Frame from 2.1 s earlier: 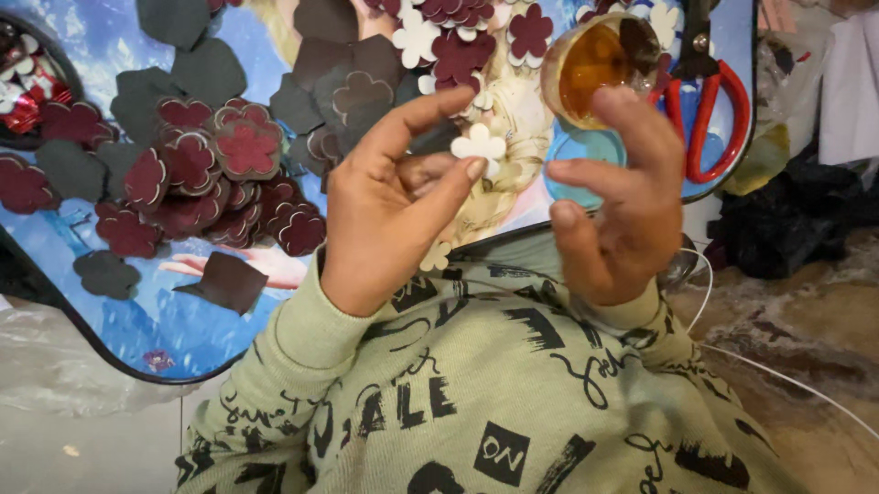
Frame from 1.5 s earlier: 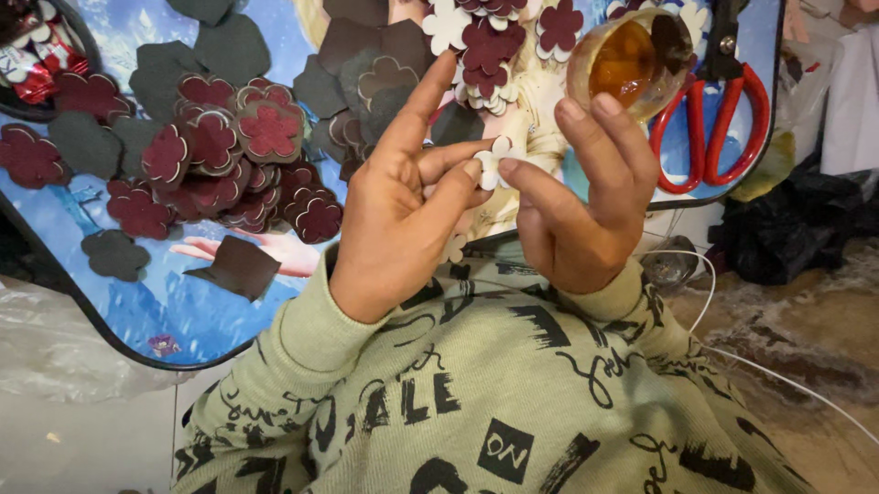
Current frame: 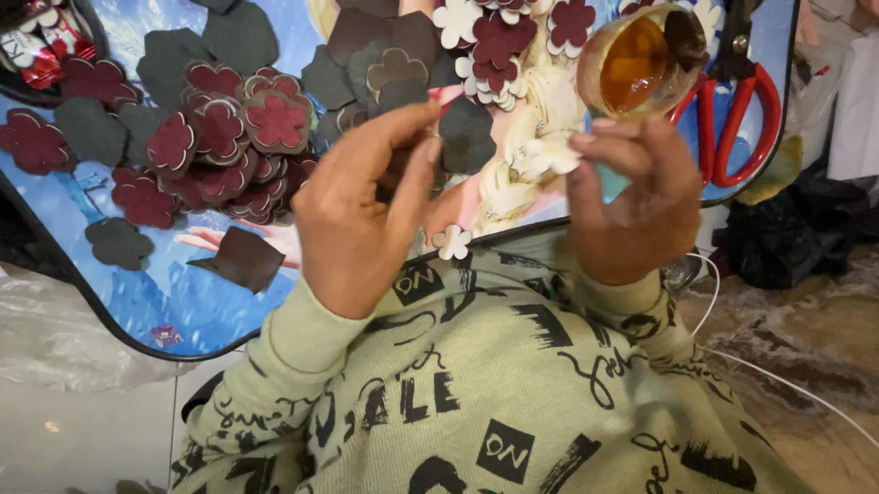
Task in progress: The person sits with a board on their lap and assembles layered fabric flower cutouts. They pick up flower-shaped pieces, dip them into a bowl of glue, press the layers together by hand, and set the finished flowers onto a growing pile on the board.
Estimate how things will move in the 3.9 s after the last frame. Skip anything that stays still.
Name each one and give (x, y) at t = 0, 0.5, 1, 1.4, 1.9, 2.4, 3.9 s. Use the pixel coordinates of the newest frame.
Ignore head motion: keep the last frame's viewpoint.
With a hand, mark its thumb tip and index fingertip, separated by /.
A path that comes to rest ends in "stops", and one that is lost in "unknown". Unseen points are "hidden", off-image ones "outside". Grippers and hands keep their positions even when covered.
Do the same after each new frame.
maroon flower cutout with white back: (552, 156) (550, 155) (509, 191) (474, 206) (475, 212) (463, 192) (479, 194)
left hand: (435, 152)/(425, 114) (466, 185)/(472, 152) (437, 164)/(467, 156) (432, 169)/(473, 154) (451, 205)/(430, 115) (441, 197)/(418, 91) (442, 205)/(384, 90)
right hand: (580, 155)/(648, 107) (579, 157)/(657, 118) (541, 191)/(602, 101) (493, 200)/(533, 101) (482, 202)/(523, 101) (497, 180)/(540, 90) (476, 209)/(521, 97)

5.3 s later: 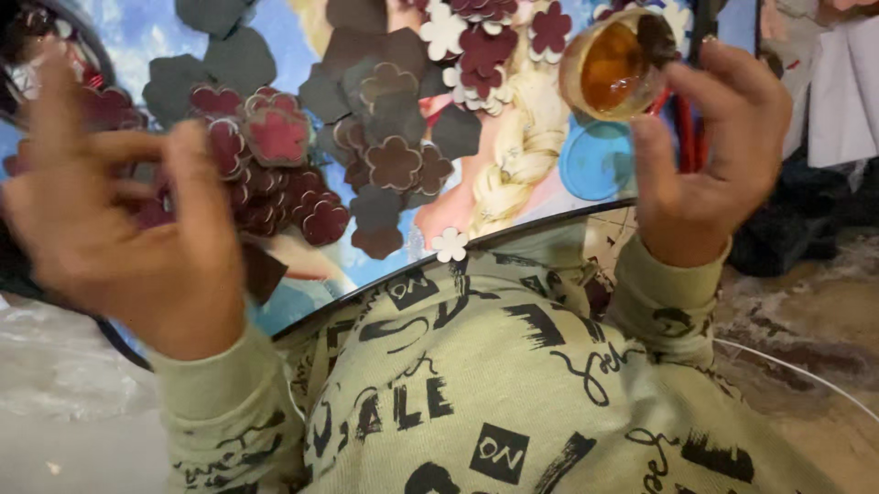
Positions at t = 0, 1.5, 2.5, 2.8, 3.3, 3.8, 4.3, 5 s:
maroon flower cutout with white back: hidden hidden (489, 149) (471, 170) (459, 178) (450, 217) (515, 162) (455, 207)
left hand: (192, 169)/(93, 101) (510, 82)/(512, 39) (467, 138)/(482, 101) (454, 165)/(453, 108) (443, 168)/(423, 91) (435, 199)/(416, 138) (374, 175)/(364, 149) (373, 176)/(372, 147)
right hand: (642, 119)/(674, 83) (605, 179)/(628, 143) (538, 178)/(516, 159) (508, 191)/(475, 167) (503, 188)/(470, 166) (479, 202)/(498, 173) (534, 170)/(585, 122) (476, 201)/(484, 142)

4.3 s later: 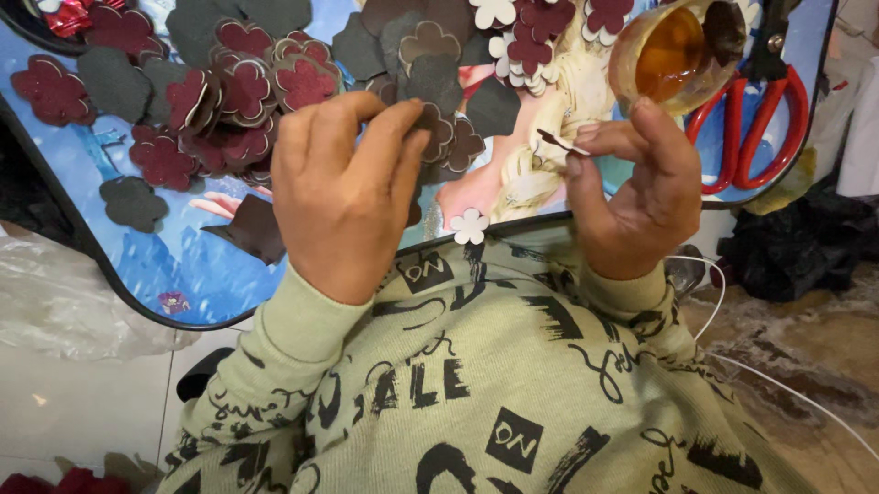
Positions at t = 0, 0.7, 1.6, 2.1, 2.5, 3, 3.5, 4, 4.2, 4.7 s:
maroon flower cutout with white back: (560, 144) (490, 186) (441, 155) (441, 164) (464, 180) (428, 165) (414, 162) (405, 153) (415, 152) (411, 148)
brown backing piece with flower outline: (427, 132) (427, 132) (400, 131) (381, 131) (380, 127) (416, 137) stops
left hand: (412, 138)/(407, 105) (410, 139)/(414, 106) (401, 107)/(398, 104) (342, 106)/(330, 98) (346, 134)/(325, 82) (394, 148)/(388, 90) (391, 156)/(366, 53) (382, 133)/(355, 35) (400, 153)/(357, 41) (402, 155)/(341, 34)
right hand: (578, 156)/(650, 107) (513, 181)/(539, 114) (470, 147)/(449, 52) (468, 152)/(439, 52) (501, 176)/(519, 42) (474, 169)/(502, 43) (458, 169)/(476, 38) (451, 158)/(468, 35) (446, 153)/(470, 33) (466, 150)/(492, 18)

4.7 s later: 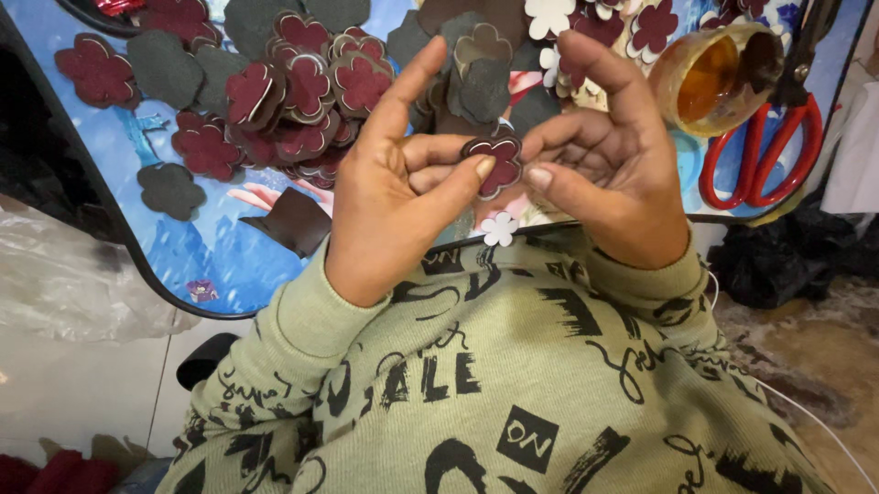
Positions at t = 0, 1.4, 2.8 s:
maroon flower cutout with white back: (497, 163) (515, 171) (151, 122)
brown backing piece with flower outline: (493, 156) (513, 162) hidden
left hand: (481, 168)/(428, 45) (500, 201)/(433, 53) (137, 158)/(13, 105)
right hand: (538, 165)/(577, 41) (530, 171)/(570, 58) (497, 156)/(540, 54)

